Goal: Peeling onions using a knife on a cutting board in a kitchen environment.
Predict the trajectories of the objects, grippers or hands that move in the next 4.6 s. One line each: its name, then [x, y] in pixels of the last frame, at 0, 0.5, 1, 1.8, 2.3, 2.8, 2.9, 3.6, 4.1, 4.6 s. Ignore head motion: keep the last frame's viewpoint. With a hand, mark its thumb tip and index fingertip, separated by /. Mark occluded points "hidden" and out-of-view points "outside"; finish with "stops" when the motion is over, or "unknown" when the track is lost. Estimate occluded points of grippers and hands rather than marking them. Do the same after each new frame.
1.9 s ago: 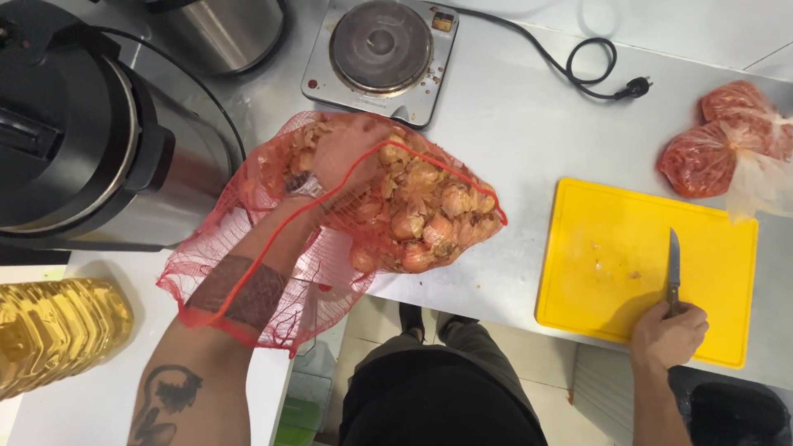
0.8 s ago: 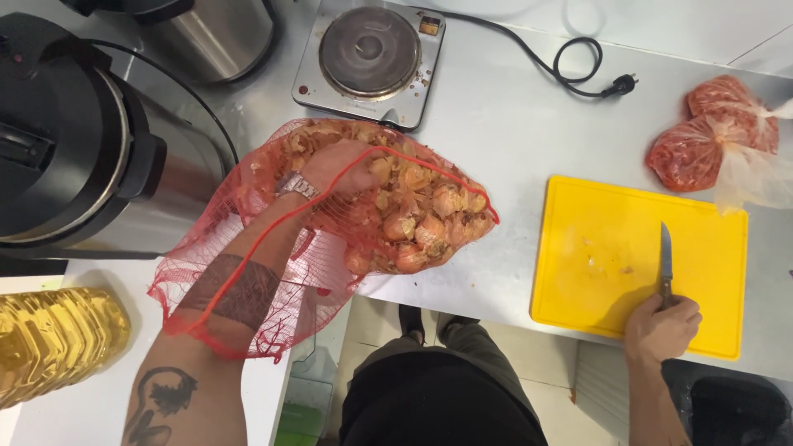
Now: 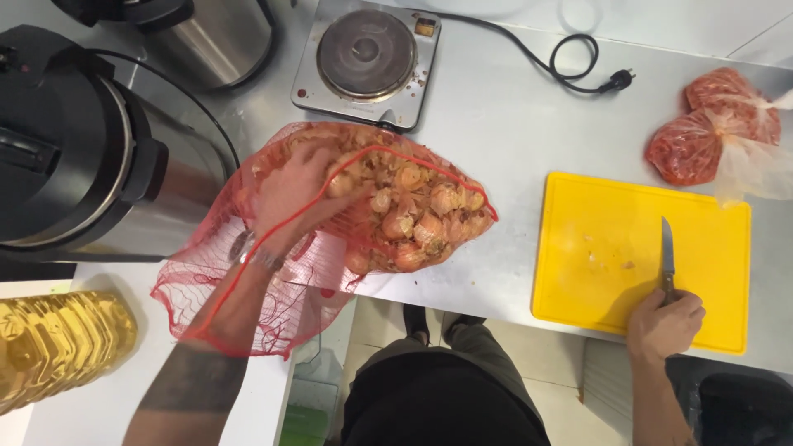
small kitchen knife: [668, 261] [670, 245] [689, 244] [678, 244] [680, 246] [669, 261] [667, 258] stops
pale yellow onion: [341, 185] [243, 224] [185, 324] [517, 107] stops
left hand: [372, 190]/[337, 165] [270, 235]/[254, 196] [256, 329]/[202, 255] [551, 293]/[551, 260] [266, 306]/[268, 300] [370, 180]/[387, 186] [385, 204]/[380, 212] [394, 204]/[401, 206] [405, 224]/[432, 186] [408, 217]/[438, 184]
right hand: [665, 290]/[678, 297] [670, 279]/[679, 283] [689, 275]/[693, 279] [680, 275]/[688, 275] [680, 276]/[692, 276] [660, 290]/[664, 293] [657, 289]/[660, 293] [652, 284]/[658, 289] stops

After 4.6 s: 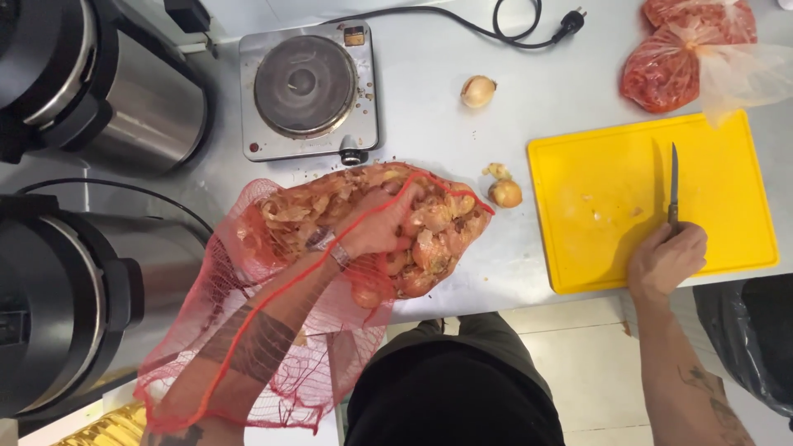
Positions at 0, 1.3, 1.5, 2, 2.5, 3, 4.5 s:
small kitchen knife: [673, 192] [672, 191] [670, 192] [674, 192] [679, 190] [511, 198] [400, 172]
red mesh bag of onions: [347, 248] [347, 248] [347, 248] [347, 248] [371, 257] [370, 254] [360, 257]
left hand: [405, 238]/[424, 197] [436, 243]/[439, 236] [443, 282]/[464, 229] [448, 267]/[460, 247] [472, 271]/[496, 246] [419, 256]/[443, 215] [358, 208]/[341, 176]
right hand: [671, 222]/[678, 225] [671, 224]/[675, 227] [670, 226]/[673, 231] [673, 223]/[676, 227] [676, 224]/[680, 226] [487, 214]/[508, 188] [368, 206]/[374, 170]

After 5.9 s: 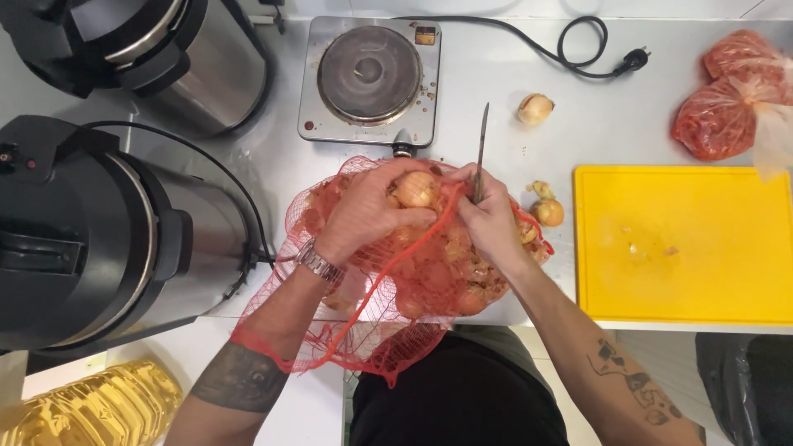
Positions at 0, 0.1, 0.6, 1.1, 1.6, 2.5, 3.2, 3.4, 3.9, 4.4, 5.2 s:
small kitchen knife: [480, 159] [474, 162] [479, 147] [474, 144] [480, 203] [713, 243] [612, 158] [601, 183] [487, 158] [506, 141] [553, 259]
red mesh bag of onions: [406, 248] [407, 249] [402, 248] [396, 253] [436, 253] [478, 241] [401, 245] [423, 242] [411, 243] [411, 243] [403, 237]
large golden onion: [416, 191] [412, 191] [351, 222] [56, 420] [478, 130] [550, 158] stops
orange-brown onion: hidden hidden hidden hidden [422, 157] [514, 162] stops
left hand: [437, 221]/[430, 164] [433, 215]/[425, 167] [380, 253]/[361, 199] outside/[68, 342] [501, 153]/[481, 111] [552, 152]/[566, 110] [351, 329]/[346, 326] [412, 257]/[410, 230] [422, 227]/[419, 214] [454, 229]/[444, 229] [474, 259]/[484, 235]
right hand: [441, 186]/[442, 178] [442, 187]/[440, 181] [458, 183]/[446, 174] [462, 178]/[457, 183] [459, 218]/[469, 166] [670, 260]/[663, 252] [583, 187]/[586, 195] [581, 188]/[575, 193] [503, 178]/[516, 153] [518, 163]/[527, 150] [530, 269]/[528, 271]

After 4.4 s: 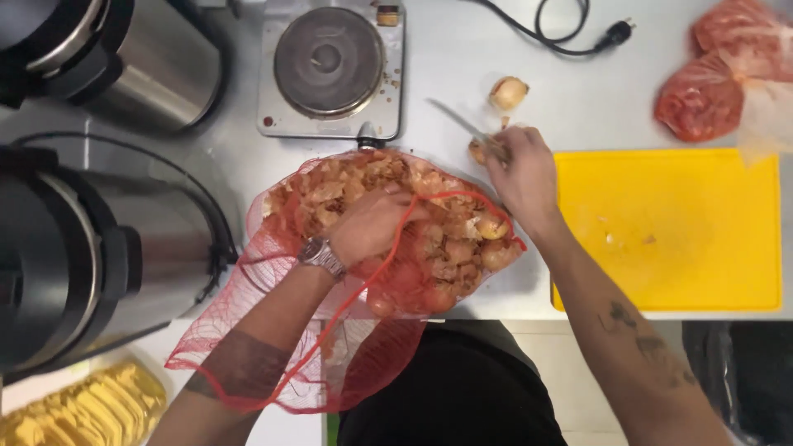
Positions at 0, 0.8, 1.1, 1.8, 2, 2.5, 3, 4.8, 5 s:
small kitchen knife: [473, 131] [528, 251] [528, 248] [516, 254] [520, 253] [519, 252] [527, 242] [517, 240] [546, 238]
red mesh bag of onions: [378, 242] [372, 234] [372, 233] [370, 230] [370, 230] [368, 232] [363, 232] [381, 245] [416, 235]
orange-skinned onion: hidden hidden hidden hidden hidden hidden [447, 235] [68, 260] [400, 138]
yellow onion: hidden hidden hidden hidden hidden hidden hidden [125, 372] [437, 230]
left hand: [417, 230]/[407, 229] [440, 258]/[452, 231] [424, 267]/[457, 237] [443, 272]/[470, 237] [445, 269]/[468, 239] [443, 267]/[463, 246] [444, 269]/[461, 235] [298, 340]/[278, 247] [463, 272]/[462, 184]
right hand: [486, 155]/[497, 140] [504, 262]/[503, 262] [500, 256]/[504, 261] [487, 256]/[497, 254] [484, 258]/[498, 249] [485, 252]/[501, 244] [481, 250]/[495, 244] [499, 243]/[504, 242] [522, 247]/[523, 251]

